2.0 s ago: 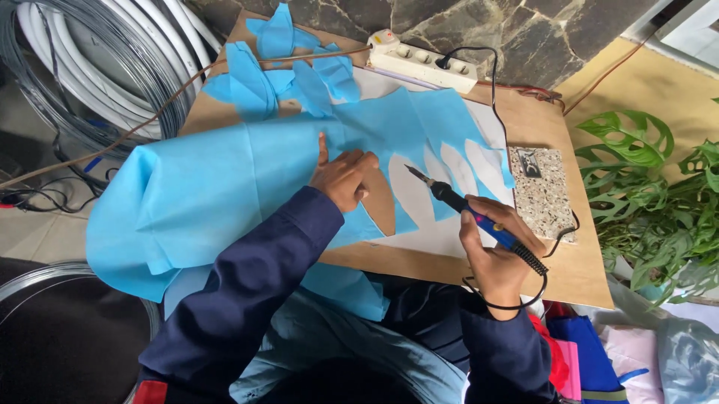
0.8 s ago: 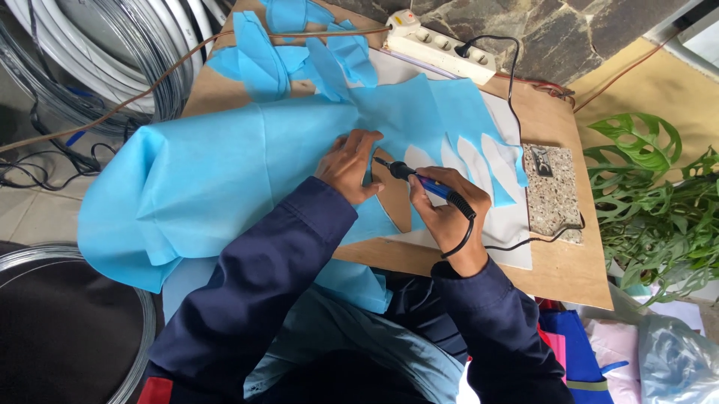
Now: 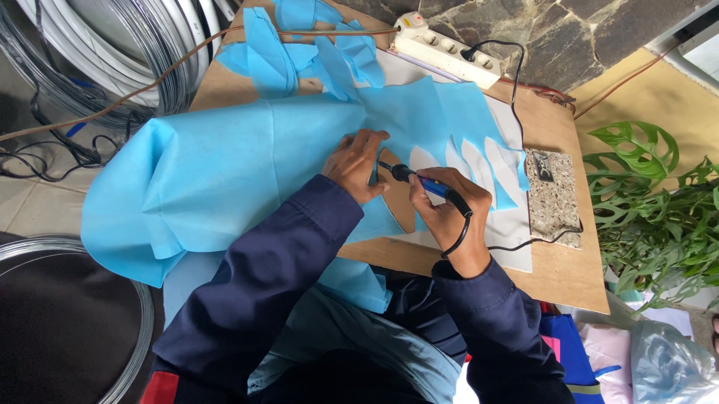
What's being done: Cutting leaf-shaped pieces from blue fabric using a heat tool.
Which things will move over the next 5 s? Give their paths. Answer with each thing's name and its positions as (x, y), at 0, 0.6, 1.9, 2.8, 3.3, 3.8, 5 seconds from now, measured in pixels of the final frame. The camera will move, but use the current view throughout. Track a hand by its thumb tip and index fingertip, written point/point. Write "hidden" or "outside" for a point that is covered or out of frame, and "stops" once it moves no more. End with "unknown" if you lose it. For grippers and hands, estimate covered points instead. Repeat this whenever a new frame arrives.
blue and black soldering iron: (422, 183) (465, 192) (428, 197) (433, 198) (437, 206) (439, 215) (463, 231)
left hand: (385, 185)/(387, 137) (386, 182)/(389, 141) (383, 213)/(386, 146) (387, 206)/(386, 149) (385, 209)/(388, 153) (385, 212)/(387, 154) (389, 213)/(388, 141)
right hand: (419, 174)/(419, 175) (459, 181)/(460, 181) (421, 187)/(425, 187) (430, 189)/(431, 188) (429, 196)/(432, 194) (434, 203)/(438, 200) (450, 222)/(460, 224)

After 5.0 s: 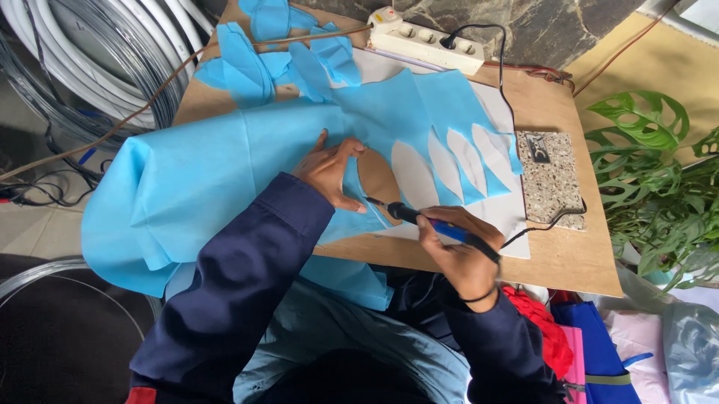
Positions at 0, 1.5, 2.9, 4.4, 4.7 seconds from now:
blue and black soldering iron: (430, 223) (547, 177) stops
brown cardboard leaf template: (379, 183) (379, 183) (422, 181) hidden hidden
large blue fabric sheet: (256, 166) (256, 166) (262, 170) (276, 188) (276, 188)
blue fabric leaf cutout: hidden hidden (408, 203) (330, 76) (315, 72)
left hand: (369, 212)/(363, 141) (357, 189)/(363, 137) (371, 184)/(363, 177) (345, 211)/(330, 189) (345, 215)/(330, 187)
right hand: (415, 215)/(424, 216) (546, 233)/(535, 204) (451, 226)/(439, 200) (344, 78)/(341, 69) (323, 64)/(319, 50)

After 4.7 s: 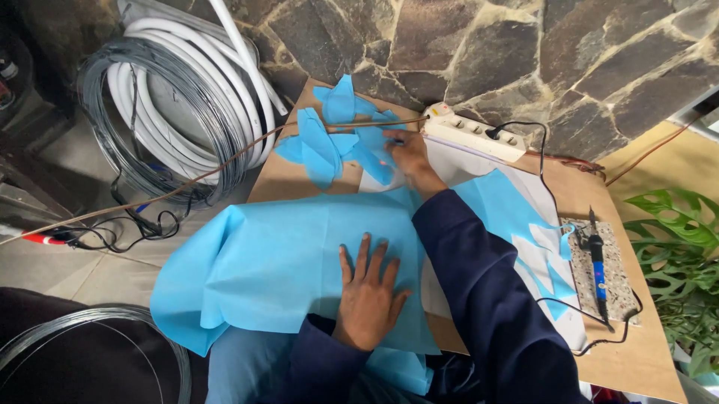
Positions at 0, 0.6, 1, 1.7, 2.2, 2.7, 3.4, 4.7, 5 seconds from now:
brown cardboard leaf template: hidden hidden hidden hidden (453, 242) (461, 244) (448, 233) (443, 225) (493, 228)
large blue fabric sheet: (324, 252) (324, 252) (324, 252) (324, 252) (324, 252) (324, 252) (328, 260) (362, 249) (348, 237)
left hand: (409, 292)/(397, 262) (408, 292)/(396, 263) (409, 292)/(396, 262) (409, 291)/(394, 263) (414, 286)/(402, 254) (443, 290)/(443, 257) (220, 341)/(240, 317) (399, 321)/(396, 292) (434, 303)/(446, 270)
right hand: (387, 145)/(383, 133) (367, 166)/(377, 148) (384, 159)/(377, 152) (384, 161)/(385, 169) (412, 175)/(403, 165) (472, 245)/(471, 235) (446, 257)/(464, 212) (449, 229)/(455, 234) (506, 246)/(500, 246)

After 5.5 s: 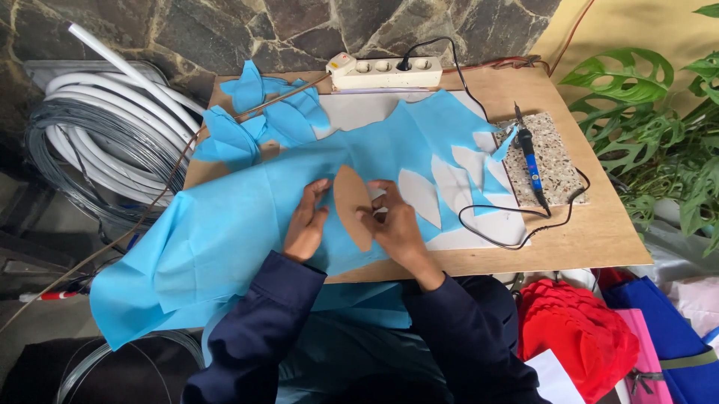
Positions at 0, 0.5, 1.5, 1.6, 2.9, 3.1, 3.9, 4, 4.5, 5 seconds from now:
left hand: (325, 209)/(327, 180) (348, 212)/(348, 188) (356, 229)/(347, 195) (356, 230)/(346, 195) (361, 260)/(355, 209) (364, 260)/(356, 201) (364, 249)/(353, 201) stops
right hand: (362, 210)/(372, 185) (363, 206)/(362, 191) (368, 215)/(363, 201) (364, 218)/(361, 203) (367, 228)/(363, 210) (371, 231)/(366, 214) (369, 232)/(358, 219) stops

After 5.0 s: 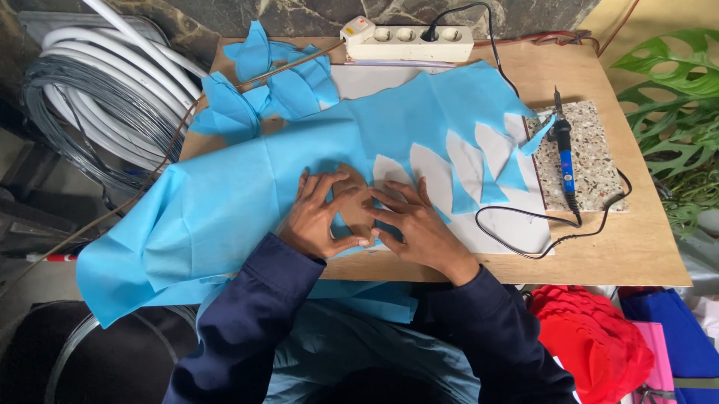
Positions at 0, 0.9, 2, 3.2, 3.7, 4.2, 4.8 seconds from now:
blue and black soldering iron: (566, 154) (566, 154) (566, 154) (613, 156) (412, 165) (403, 173) (401, 175)
left hand: (369, 243)/(358, 192) (367, 250)/(357, 184) (365, 232)/(353, 209) (365, 234)/(358, 205) stops
right hand: (374, 231)/(364, 213) (374, 235)/(362, 212) (392, 240)/(377, 208) (603, 173)/(602, 161) (400, 165)/(399, 155) (391, 170)/(391, 164) (386, 171)/(387, 167)

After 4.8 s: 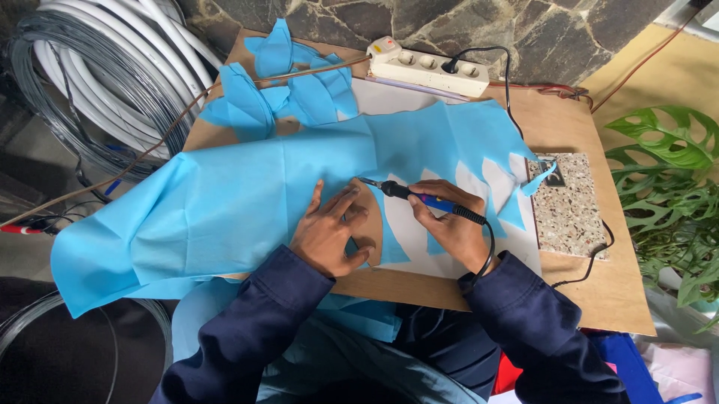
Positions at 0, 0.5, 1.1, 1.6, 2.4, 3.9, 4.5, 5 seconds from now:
blue and black soldering iron: (425, 199) (429, 214) (432, 247) (431, 271) (422, 315) (420, 347) (443, 246) (414, 210)
right hand: (410, 192)/(411, 189) (418, 208)/(417, 202) (426, 240)/(420, 237) (429, 267)/(418, 257) (417, 324)/(406, 292) (407, 341)/(406, 332) (430, 240)/(429, 234) (400, 204)/(402, 199)

